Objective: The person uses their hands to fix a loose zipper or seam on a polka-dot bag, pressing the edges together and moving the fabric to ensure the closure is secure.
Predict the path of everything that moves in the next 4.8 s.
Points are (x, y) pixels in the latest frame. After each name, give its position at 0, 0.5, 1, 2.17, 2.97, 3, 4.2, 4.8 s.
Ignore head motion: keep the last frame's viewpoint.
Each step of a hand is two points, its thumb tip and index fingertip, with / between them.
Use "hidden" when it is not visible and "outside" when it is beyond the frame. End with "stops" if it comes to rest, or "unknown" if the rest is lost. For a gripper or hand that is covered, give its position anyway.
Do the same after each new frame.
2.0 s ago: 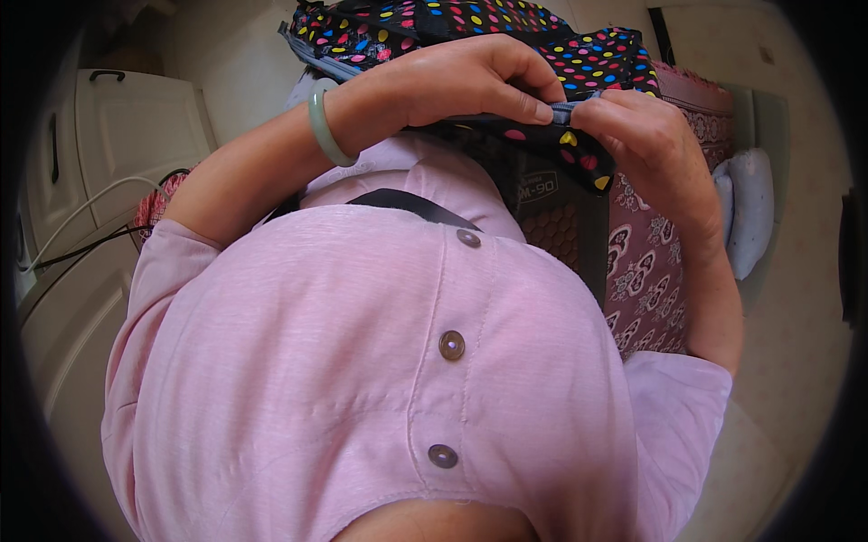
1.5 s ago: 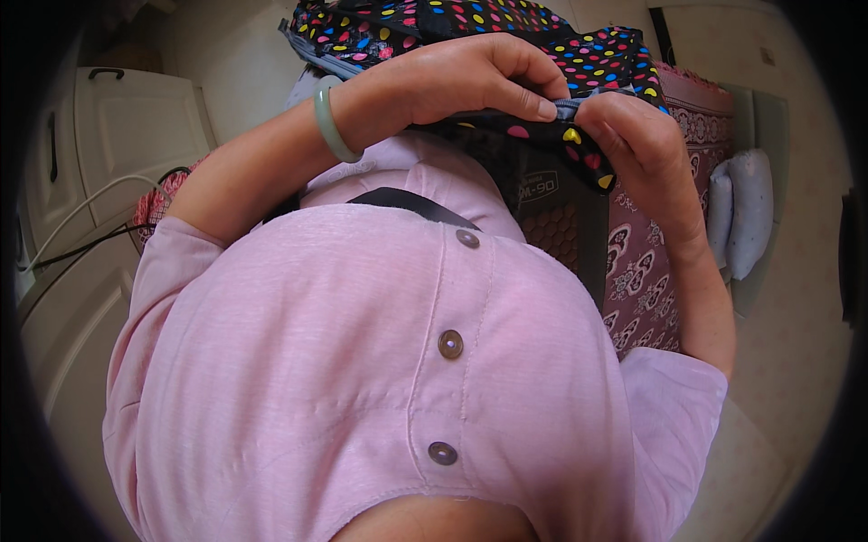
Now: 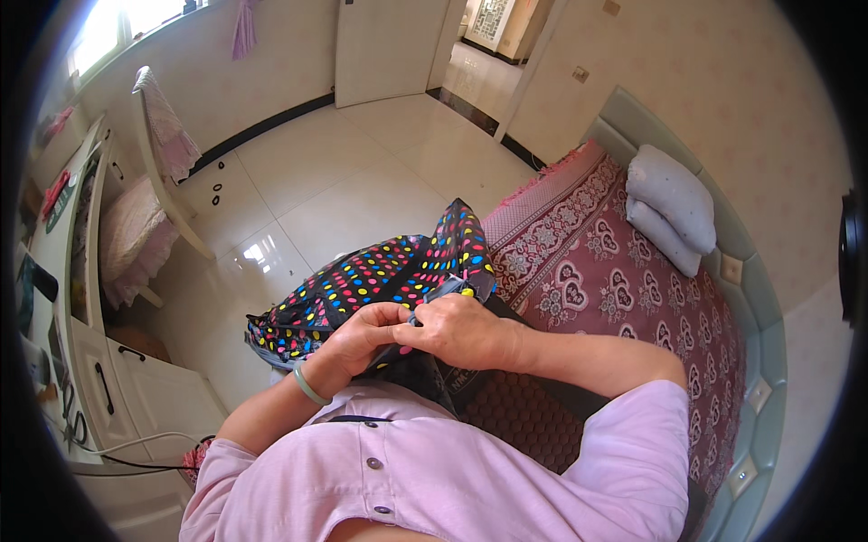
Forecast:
black bag with colorful polka dots: (382, 280) (351, 290) (345, 305) (349, 303) (345, 305) (345, 305) (332, 316) (330, 317)
left hand: (410, 331)/(414, 324) (420, 334)/(425, 315) (417, 311)/(422, 305) (412, 325)/(422, 317) (411, 337)/(417, 328) (411, 337)/(416, 328) (414, 332)/(424, 315) (425, 339)/(434, 318)
right hand: (418, 339)/(410, 334) (360, 371)/(350, 361) (484, 348)/(469, 319) (449, 319)/(435, 313) (442, 329)/(429, 327) (441, 328)/(428, 327) (423, 333)/(414, 321) (436, 339)/(410, 337)

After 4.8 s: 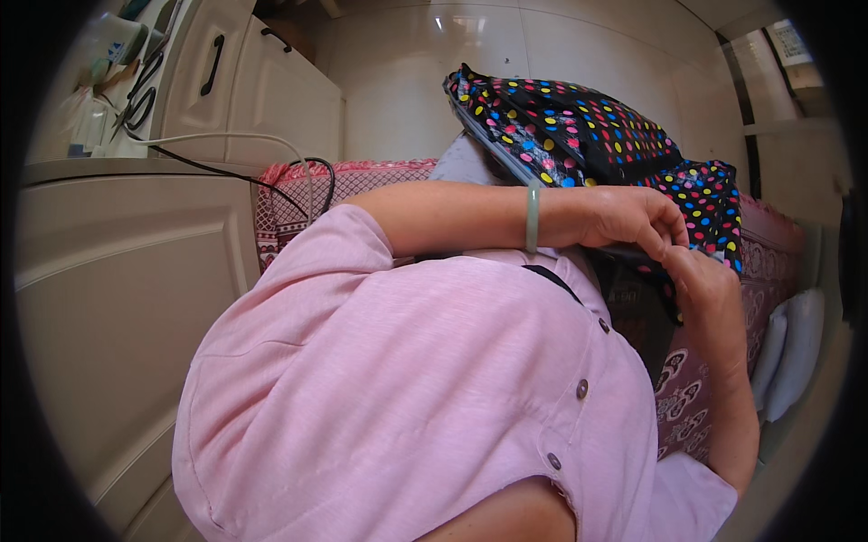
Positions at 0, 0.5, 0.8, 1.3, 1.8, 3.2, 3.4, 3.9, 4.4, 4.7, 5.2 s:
black bag with colorful polka dots: (597, 146) (599, 144) (628, 156) (715, 214) (719, 261) (672, 190) (633, 180) (623, 181) (627, 178) (622, 162) (605, 162)
left hand: (666, 261)/(682, 250) (666, 244)/(685, 230) (676, 251)/(698, 249) (727, 386)/(711, 377) (713, 469)/(722, 464) (705, 349)/(702, 339) (658, 257)/(656, 257) (627, 249)/(630, 246) (623, 255)/(628, 249) (620, 254)/(623, 250) (613, 250)/(608, 249)
right hand: (677, 275)/(668, 253) (682, 246)/(682, 228) (824, 365)/(834, 347) unknown

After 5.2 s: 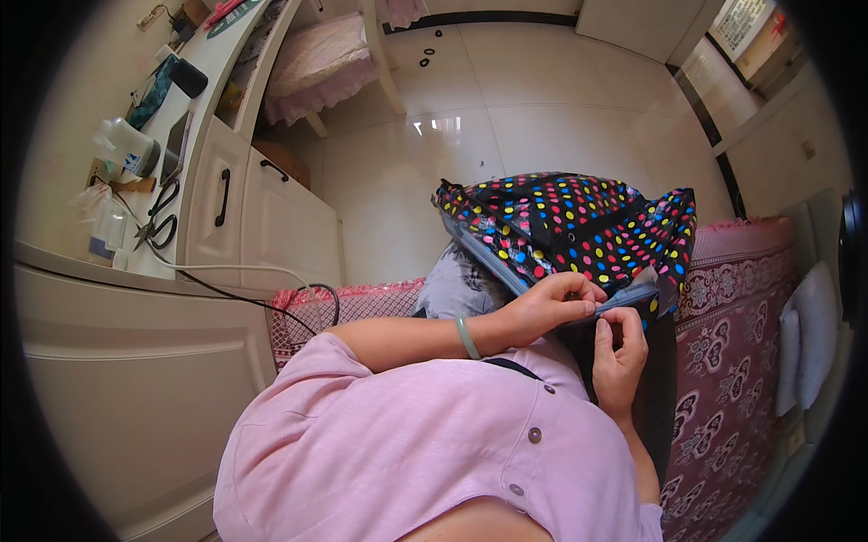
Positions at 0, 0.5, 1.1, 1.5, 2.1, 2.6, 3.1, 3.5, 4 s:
black bag with colorful polka dots: (570, 233) (575, 236) (577, 241) (580, 236) (580, 240) (571, 235) (511, 225) stops
left hand: (593, 307)/(589, 308) (574, 303)/(571, 302) (562, 297)/(566, 296) (583, 308)/(579, 293) (598, 318)/(593, 307) (612, 310)/(615, 294) (641, 368)/(648, 350) (583, 351)/(576, 345) (461, 343)/(467, 338)
right hand: (602, 321)/(605, 320) (619, 318)/(622, 311) (634, 340)/(638, 334) (636, 336)/(641, 331) (710, 352)/(716, 343) (715, 370)/(722, 363) (667, 362)/(671, 354) (571, 290)/(584, 274) (186, 215)/(186, 207)

